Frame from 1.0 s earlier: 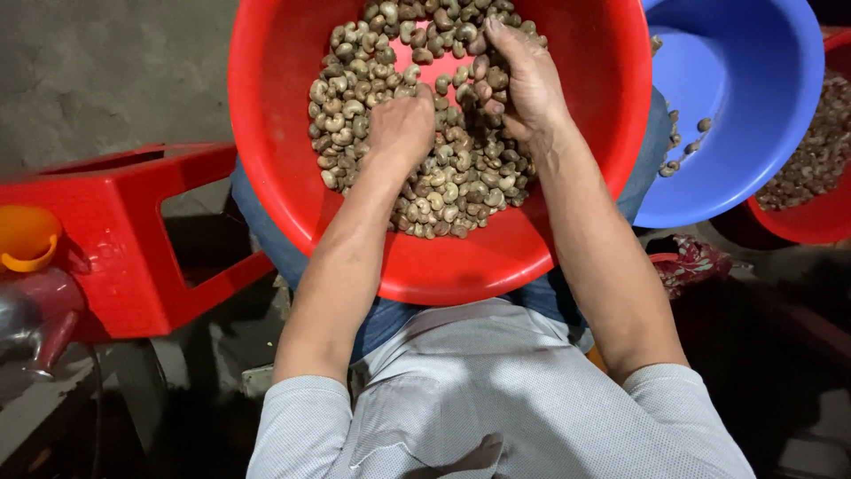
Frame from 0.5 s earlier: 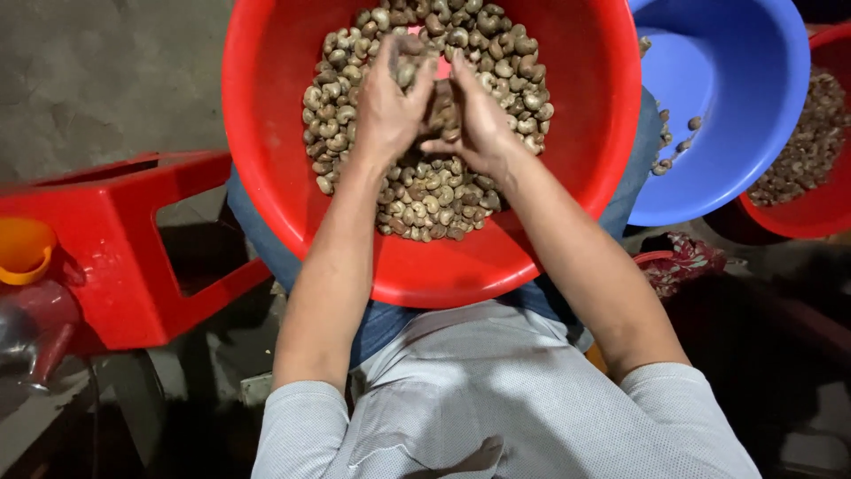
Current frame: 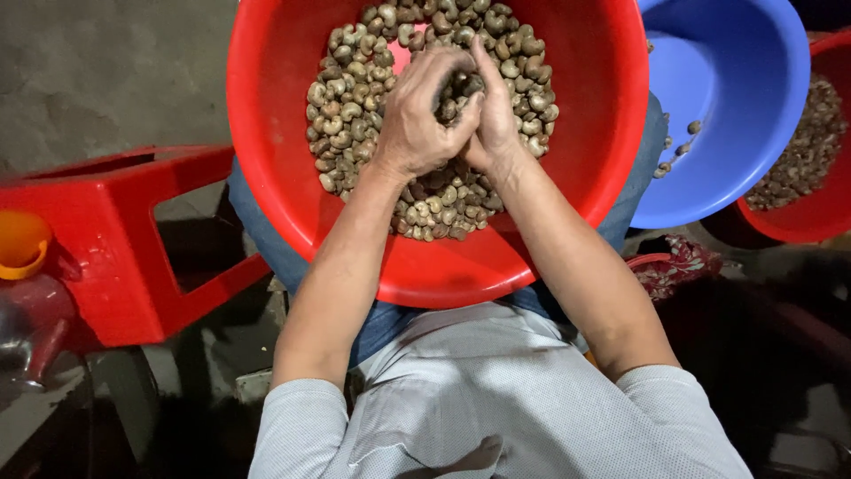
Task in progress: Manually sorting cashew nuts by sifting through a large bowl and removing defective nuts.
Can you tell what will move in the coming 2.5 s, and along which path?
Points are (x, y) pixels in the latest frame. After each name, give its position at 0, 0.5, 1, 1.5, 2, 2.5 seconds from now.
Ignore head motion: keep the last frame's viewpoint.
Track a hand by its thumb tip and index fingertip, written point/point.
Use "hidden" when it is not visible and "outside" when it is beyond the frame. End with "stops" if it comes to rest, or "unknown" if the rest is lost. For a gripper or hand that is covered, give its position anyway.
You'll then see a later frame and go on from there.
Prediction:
handful of cashew nuts: (457, 96) (566, 65) (677, 134) hidden hidden hidden
left hand: (476, 97)/(472, 63) (425, 52)/(419, 35) (481, 126)/(476, 95) (473, 133)/(484, 110) (462, 119)/(466, 109) (456, 152)/(446, 150)
right hand: (479, 48)/(440, 55) (607, 15)/(553, 23) (710, 118)/(683, 112) (718, 88)/(726, 80) (547, 91)/(549, 71) (485, 141)/(485, 125)

